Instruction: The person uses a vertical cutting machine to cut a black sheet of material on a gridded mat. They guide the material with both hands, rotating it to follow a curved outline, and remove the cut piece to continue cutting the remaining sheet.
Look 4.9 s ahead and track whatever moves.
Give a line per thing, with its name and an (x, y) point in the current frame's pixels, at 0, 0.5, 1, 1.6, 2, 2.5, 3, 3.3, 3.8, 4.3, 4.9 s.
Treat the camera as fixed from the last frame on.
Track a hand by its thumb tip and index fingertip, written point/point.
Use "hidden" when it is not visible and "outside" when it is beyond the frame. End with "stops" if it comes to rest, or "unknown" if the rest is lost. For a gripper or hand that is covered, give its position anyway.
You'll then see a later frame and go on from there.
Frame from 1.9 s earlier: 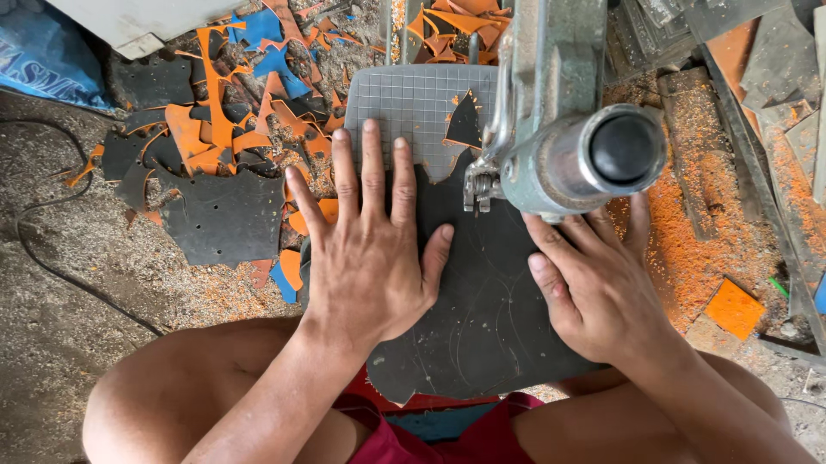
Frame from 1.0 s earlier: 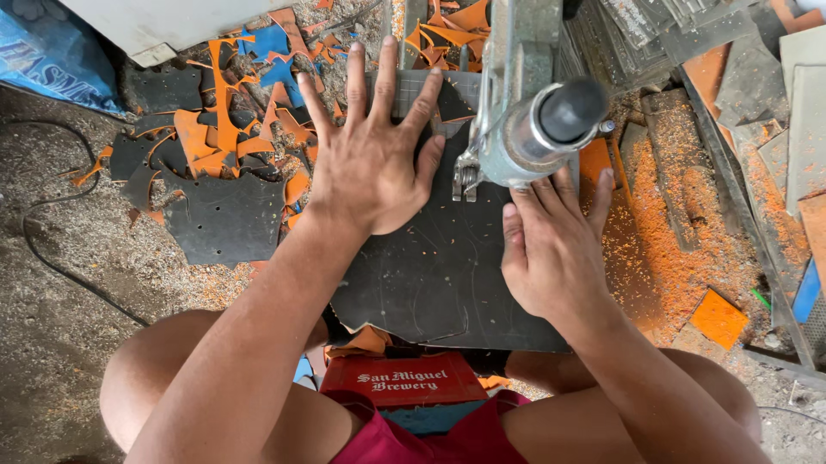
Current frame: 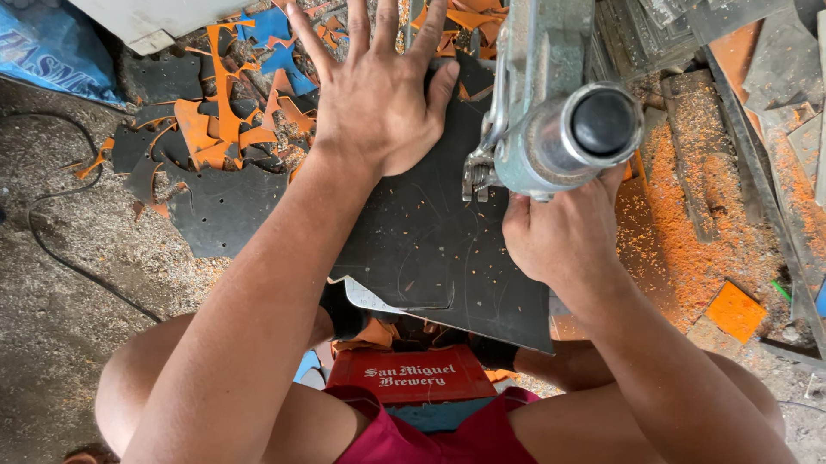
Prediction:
large black sheet with traced outlines: (439, 219) (442, 205) (451, 196) (435, 149) (440, 147) (456, 148) (482, 162) (479, 152) (477, 147) (477, 126) (476, 106)
left hand: (448, 65)/outside (462, 25)/outside (425, 36)/outside (476, 230)/(408, 173) (463, 217)/(411, 149) (460, 210)/(421, 132) (452, 190)/(460, 105) (451, 185)/(471, 105) (454, 167)/(478, 96) (455, 143)/(479, 73) (457, 118)/(478, 48)
right hand: (519, 193)/(510, 159) (518, 188)/(511, 156) (513, 176)/(516, 123) (532, 173)/(527, 154) (538, 179)/(539, 163) (534, 188)/(542, 152) (518, 262)/(529, 192) (507, 271)/(512, 207) (503, 250)/(516, 209) (505, 237)/(523, 199) (504, 218)/(509, 168)

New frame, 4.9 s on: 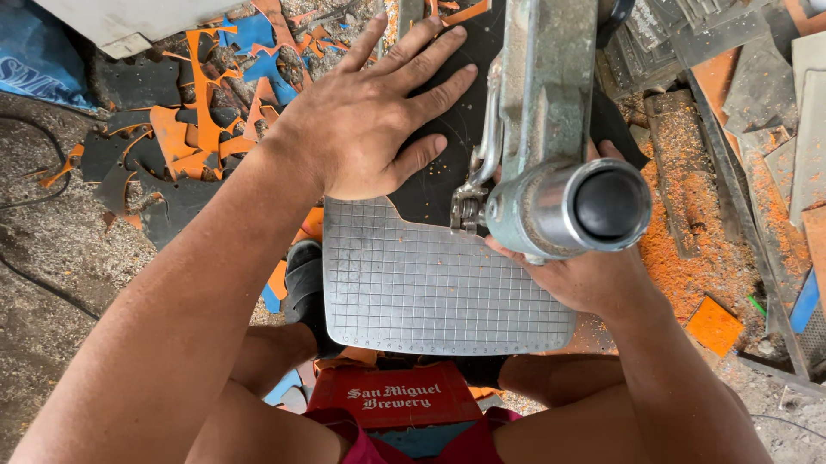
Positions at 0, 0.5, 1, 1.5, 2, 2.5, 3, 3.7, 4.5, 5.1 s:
large black sheet with traced outlines: (465, 129) (459, 107) (400, 83) (424, 280) (437, 269) (439, 266) (428, 258) (445, 260) (464, 262) (475, 257)
left hand: (445, 140)/(467, 70) (439, 119)/(459, 48) (359, 155)/(359, 75) (398, 313)/(395, 269) (414, 252)/(393, 185) (428, 247)/(439, 144) (427, 241)/(450, 142) (433, 237)/(421, 136) (430, 232)/(390, 151) (440, 237)/(396, 163)
right hand: (492, 243)/(497, 193) (501, 225)/(502, 183) (477, 373)/(488, 309) (467, 354)/(482, 287) (467, 316)/(496, 244) (459, 320)/(498, 251) (449, 320)/(494, 264) (485, 284)/(521, 238) (537, 196)/(543, 167) (531, 140)/(570, 92)

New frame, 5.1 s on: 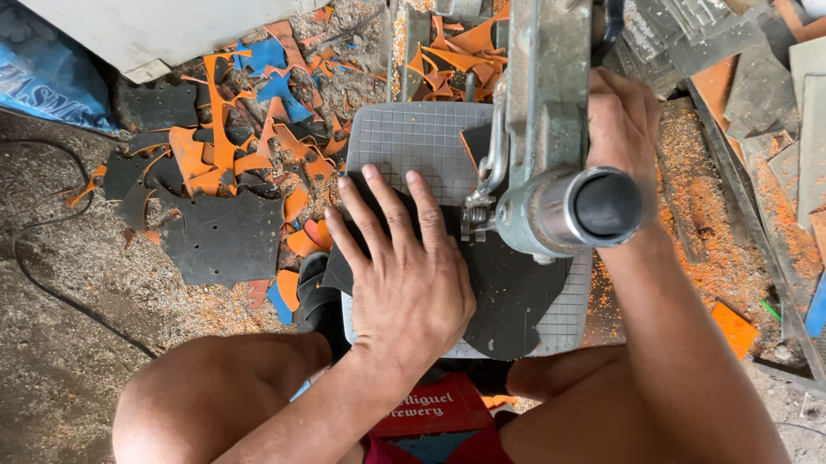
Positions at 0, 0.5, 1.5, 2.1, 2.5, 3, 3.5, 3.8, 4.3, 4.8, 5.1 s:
large black sheet with traced outlines: (484, 264) (465, 259) (459, 224) (457, 205) (456, 191) (450, 174) (441, 160) (436, 150) (416, 137) (398, 133) (387, 138)
left hand: (450, 246)/(407, 176) (430, 266)/(404, 201) (452, 276)/(422, 192) (444, 249)/(429, 178) (444, 233)/(432, 164) (448, 217)/(428, 153) (437, 211)/(419, 146) (436, 204)/(415, 141) (430, 199)/(398, 135) (431, 199)/(408, 126) (435, 196)/(408, 127)
right hand: (535, 151)/(571, 105) (506, 261)/(510, 234) (501, 222)/(505, 215) (515, 219)/(514, 201) (529, 212)/(523, 195) (519, 164)/(507, 136) (504, 112)/(484, 74) (502, 120)/(489, 65) (496, 90)/(484, 33) (489, 48)/(480, 53) (474, 39)/(475, 55)

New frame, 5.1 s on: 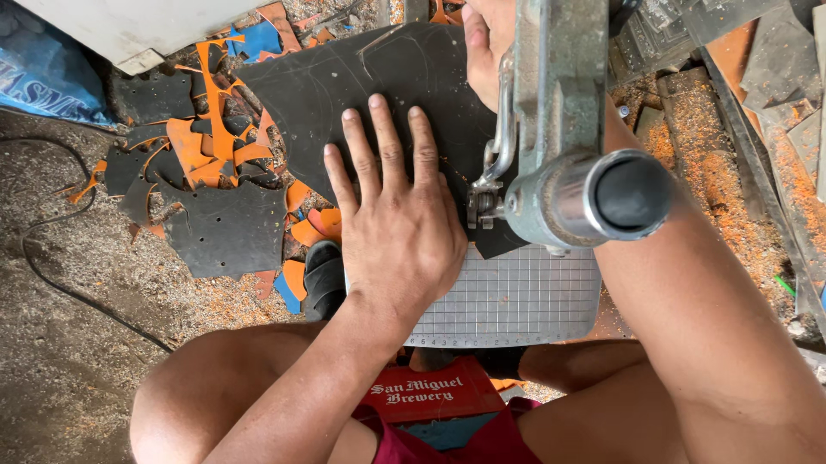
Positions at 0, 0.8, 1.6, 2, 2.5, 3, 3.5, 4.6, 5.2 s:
large black sheet with traced outlines: (387, 122) (366, 122) (356, 140) (339, 156) (333, 169) (327, 179) (323, 187) stops
small curved black cut-out: hidden hidden hidden hidden hidden (440, 217) (451, 233) (450, 223) (447, 216)
left hand: (439, 182)/(408, 110) (450, 176)/(423, 104) (423, 233)/(420, 163) (442, 248)/(414, 168) (455, 255)/(398, 175) (422, 266)/(395, 193) (432, 270)/(427, 210) (444, 257)/(428, 204) (445, 250)/(428, 193)
right hand: (475, 13)/(477, 30) (510, 49)/(534, 21) (526, 188)/(531, 173) (520, 178)/(525, 160) (521, 154)/(526, 131) (480, 276)/(484, 237) (516, 248)/(494, 236) (524, 228)/(515, 215) (521, 230)/(506, 220)

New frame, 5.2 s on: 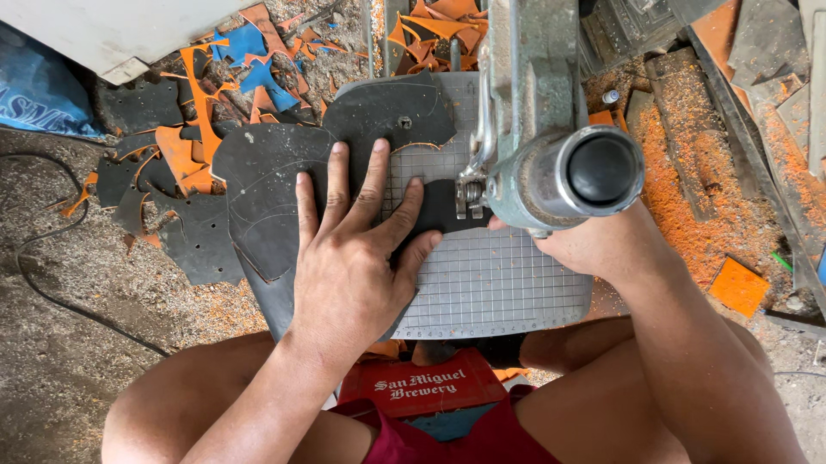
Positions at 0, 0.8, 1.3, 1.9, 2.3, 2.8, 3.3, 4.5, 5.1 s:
large black sheet with traced outlines: (310, 180) (313, 175) (312, 169) (308, 164) (318, 150) (318, 144) (442, 123) (450, 97) (460, 80)
small curved black cut-out: (439, 209) (436, 197) (435, 192) (435, 167) (413, 178) hidden hidden hidden hidden
left hand: (438, 243)/(418, 187) (438, 228)/(416, 174) (439, 224)/(417, 170) (437, 201)/(414, 150) (362, 190)/(352, 102) (400, 173)/(431, 91) (413, 238)/(402, 232) (465, 323)/(444, 264) (449, 286)/(441, 228)
right hand: (513, 219)/(498, 210) (521, 203)/(527, 196) (527, 199)/(531, 192) (526, 180)/(528, 168) (416, 288)/(424, 209) (555, 305)/(556, 303) (514, 253)/(524, 213) (525, 268)/(511, 174) (521, 268)/(520, 139)

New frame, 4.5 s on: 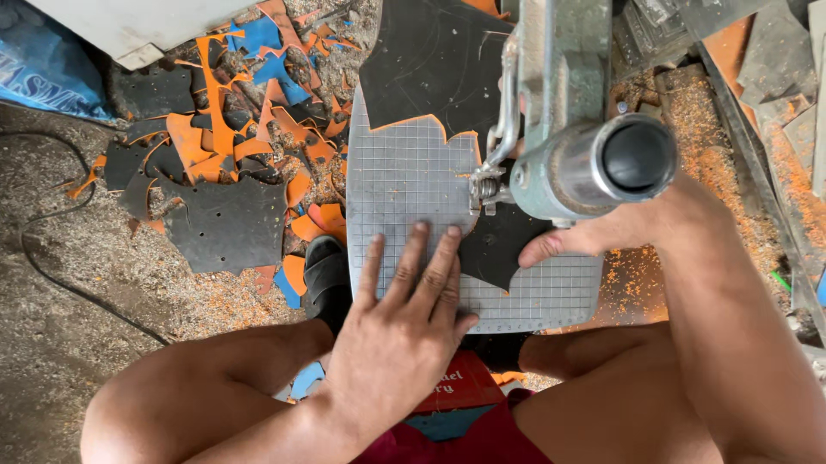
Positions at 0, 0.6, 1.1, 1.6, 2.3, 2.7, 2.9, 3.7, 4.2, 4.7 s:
large black sheet with traced outlines: (465, 97) (478, 80) (489, 78) (488, 57) (468, 53) (462, 47) (474, 36) (612, 52) (627, 62) (630, 75)
left hand: (469, 321)/(450, 261) (455, 283)/(450, 225) (454, 272)/(441, 207) (472, 269)/(445, 199) (486, 258)/(445, 192) (488, 252)/(446, 181) (488, 248)/(450, 174) (506, 255)/(460, 146) (506, 247)/(465, 129) (505, 230)/(460, 118)
right hand: (530, 270)/(520, 177) (527, 269)/(533, 140) (501, 278)/(532, 144) (508, 261)/(515, 167) (540, 114)/(507, 47) (532, 21)/(473, 5) (539, 77)/(496, 22) (506, 219)/(530, 132) (503, 219)/(548, 124) (496, 203)/(560, 106)

